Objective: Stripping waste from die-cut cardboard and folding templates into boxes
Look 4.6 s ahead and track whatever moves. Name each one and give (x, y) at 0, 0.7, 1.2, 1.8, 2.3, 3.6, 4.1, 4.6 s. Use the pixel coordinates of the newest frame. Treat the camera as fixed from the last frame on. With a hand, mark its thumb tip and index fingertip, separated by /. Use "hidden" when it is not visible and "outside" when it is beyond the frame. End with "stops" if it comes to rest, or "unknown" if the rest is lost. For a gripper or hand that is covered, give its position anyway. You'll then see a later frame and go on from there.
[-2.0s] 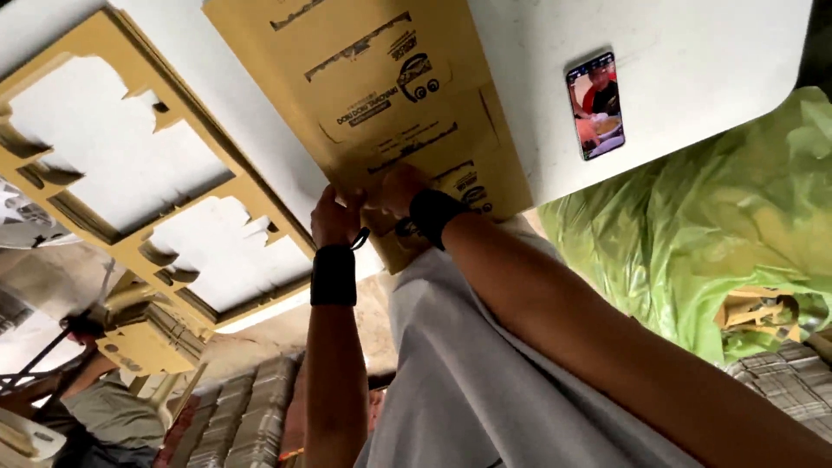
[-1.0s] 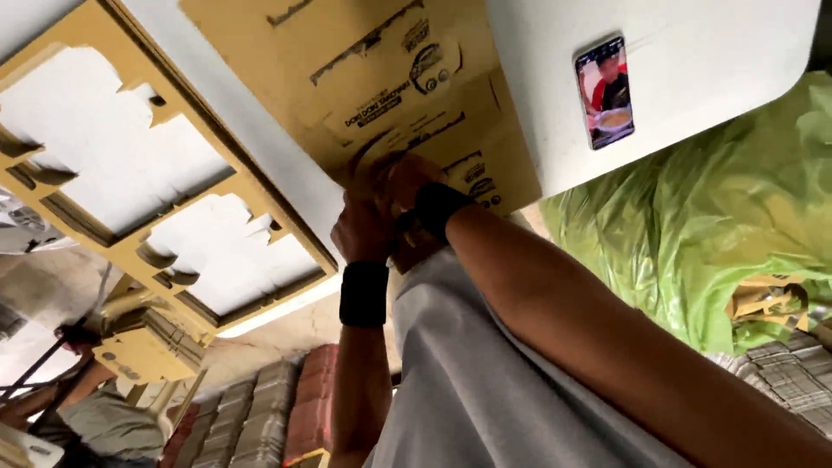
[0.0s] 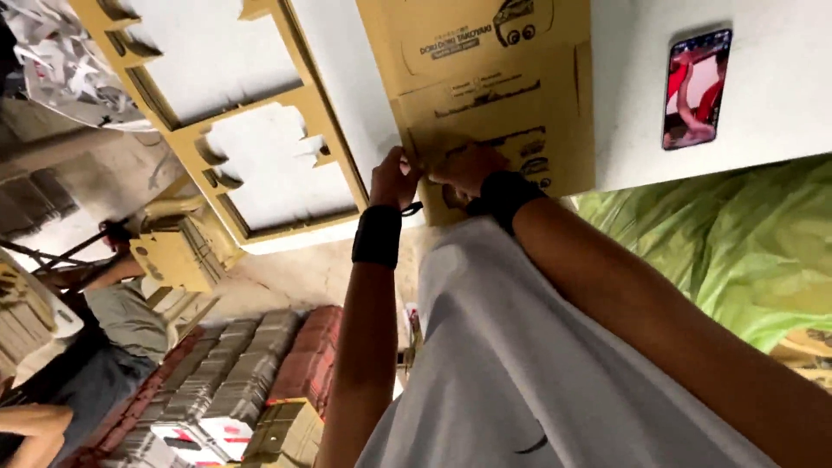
stack of printed die-cut cardboard sheets: (478, 78) (464, 63) (458, 57) (446, 44) (465, 68) (476, 68) (472, 49) (469, 48)
left hand: (423, 167)/(412, 163) (422, 168)/(404, 169) (424, 170)/(409, 171) (422, 188)/(409, 186) (429, 166)/(408, 168) (476, 174)/(428, 131) (567, 113)/(490, 54) (568, 149)/(508, 82)
right hand: (415, 173)/(454, 198) (415, 171)/(458, 193) (443, 175)/(455, 193) (443, 180)/(454, 195) (436, 167)/(442, 177) (555, 157)/(557, 151) (545, 167)/(547, 169) (577, 151)/(575, 144)

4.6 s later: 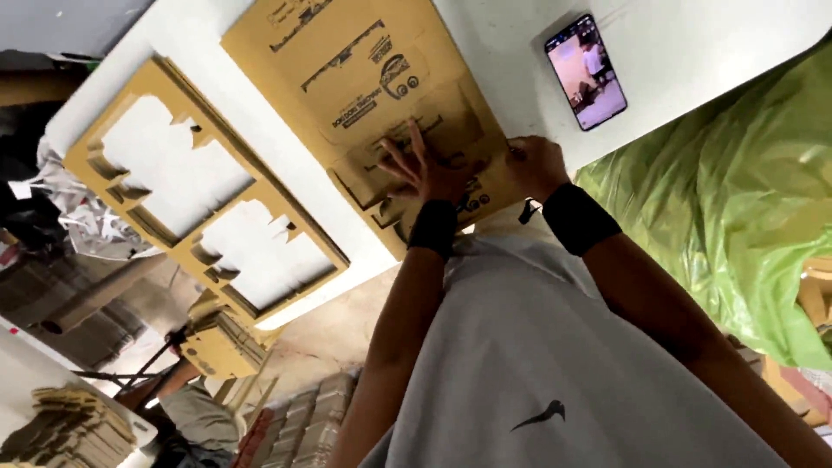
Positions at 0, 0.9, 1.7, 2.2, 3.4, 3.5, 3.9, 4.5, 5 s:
stack of printed die-cut cardboard sheets: (370, 104) (369, 107) (374, 115) (376, 107) (366, 110) (367, 111) (375, 112) stops
left hand: (484, 157)/(406, 120) (487, 152)/(403, 121) (471, 179)/(432, 124) (436, 197)/(440, 125) (488, 179)/(433, 120) (489, 179)/(430, 122) (490, 181)/(436, 124) (477, 191)/(438, 126) (486, 191)/(440, 127)
right hand: (506, 154)/(505, 147) (507, 152)/(505, 156) (500, 172)/(517, 168) (528, 183)/(513, 193) (484, 170)/(500, 182) (480, 175)/(497, 184) (481, 178)/(499, 194) (463, 130)/(485, 166) (474, 126)/(482, 155)

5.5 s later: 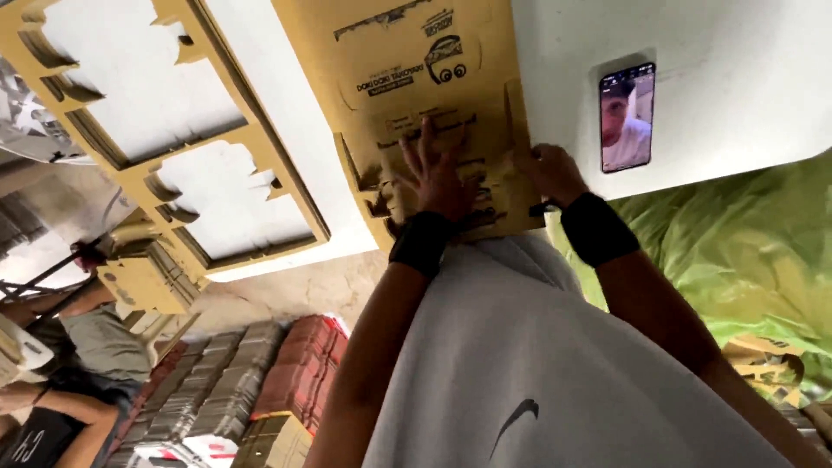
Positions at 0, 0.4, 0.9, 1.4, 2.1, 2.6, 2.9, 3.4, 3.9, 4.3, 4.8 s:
left hand: (468, 185)/(464, 125) (495, 145)/(421, 95) (508, 170)/(449, 102) (509, 172)/(452, 101) (497, 162)/(451, 99) (453, 180)/(453, 102) (482, 169)/(457, 94) (494, 162)/(450, 94) (489, 169)/(453, 92) (483, 172)/(453, 95) (480, 173)/(451, 96)
right hand: (509, 155)/(529, 157) (500, 151)/(514, 166) (497, 148)/(521, 172) (495, 154)/(521, 171) (508, 158)/(520, 172) (476, 162)/(503, 178) (503, 147)/(508, 168) (515, 120)/(510, 163) (527, 125)/(515, 144) (533, 115)/(524, 138) (524, 86)/(533, 98)

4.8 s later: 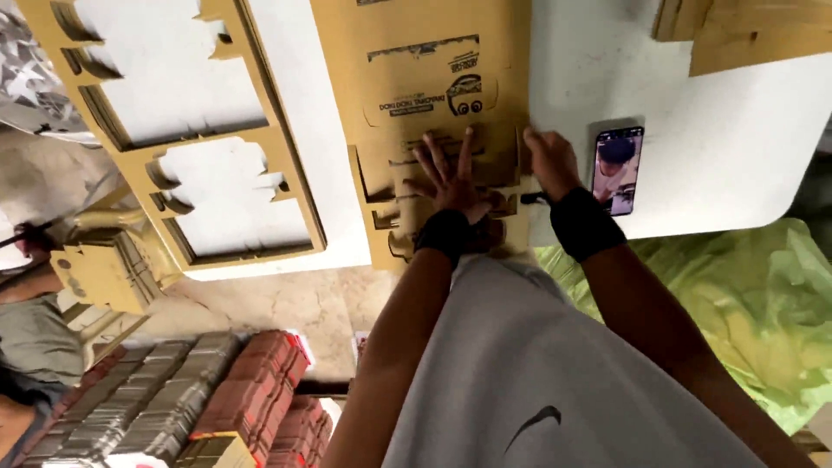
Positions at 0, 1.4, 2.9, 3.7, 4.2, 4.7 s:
stack of printed die-cut cardboard sheets: (432, 110) (428, 97) (428, 106) (422, 93) (421, 84) (430, 100)
left hand: (482, 202)/(467, 128) (504, 135)/(444, 65) (480, 138)/(385, 105) (460, 144)/(384, 101) (480, 129)/(400, 87) (484, 140)/(386, 102)
right hand: (529, 131)/(533, 143) (503, 98)/(530, 124) (497, 108)/(504, 114) (504, 102)/(514, 93) (455, 155)/(476, 150) (503, 109)/(510, 106)

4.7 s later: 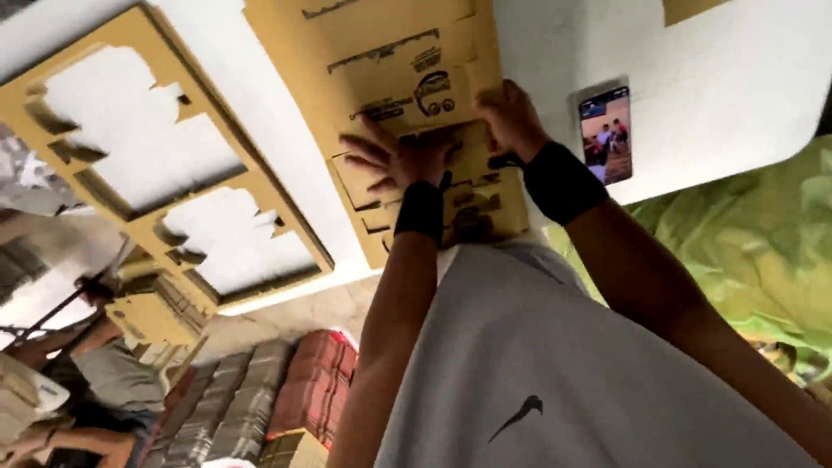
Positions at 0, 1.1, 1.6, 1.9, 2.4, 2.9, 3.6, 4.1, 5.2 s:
stack of printed die-cut cardboard sheets: (397, 110) (411, 149) (417, 150) (421, 173) (412, 136) (408, 137) (421, 156) (421, 163) (428, 170)
left hand: (461, 137)/(354, 123) (463, 274)/(452, 249) (460, 251)/(456, 239) (453, 253)/(452, 242) (452, 255)/(448, 247) (453, 272)/(441, 256) (451, 269)/(439, 256) (450, 262)/(440, 246) (449, 265)/(443, 261)
right hand: (472, 104)/(479, 97) (483, 204)/(491, 166) (532, 203)/(513, 216) (516, 211)/(509, 209) (436, 234)/(443, 223) (455, 220)/(460, 216) (462, 237)/(500, 220) (465, 246)/(507, 225) (466, 242)/(494, 221)

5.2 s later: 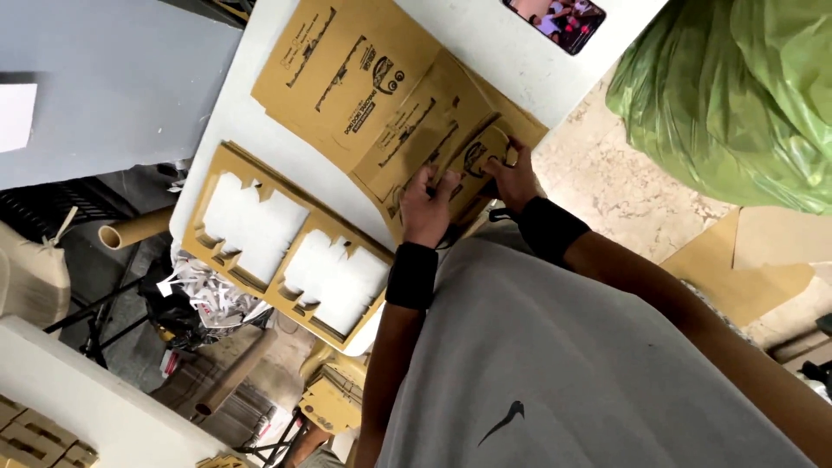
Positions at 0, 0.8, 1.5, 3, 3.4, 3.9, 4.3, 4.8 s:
stack of printed die-cut cardboard sheets: (390, 107) (390, 104) (388, 105) (386, 109) (382, 120) (369, 127) stops
printed cardboard box blanks: (471, 156) (467, 156) (466, 162) (462, 150) (558, 121) (605, 140) (495, 212) (484, 234)
left hand: (452, 170)/(453, 176) (448, 167)/(451, 171) (445, 166)/(448, 174) (381, 132)/(388, 142) (453, 168)/(448, 177) (457, 163)/(463, 129) (431, 248)/(435, 207) (435, 262)/(440, 257)
right hand: (481, 162)/(507, 137) (469, 175)/(508, 126) (490, 143)/(498, 131) (486, 139)/(494, 122) (593, 135)/(601, 118) (686, 152)/(699, 136) (566, 143)/(567, 106) (537, 147)/(532, 129)

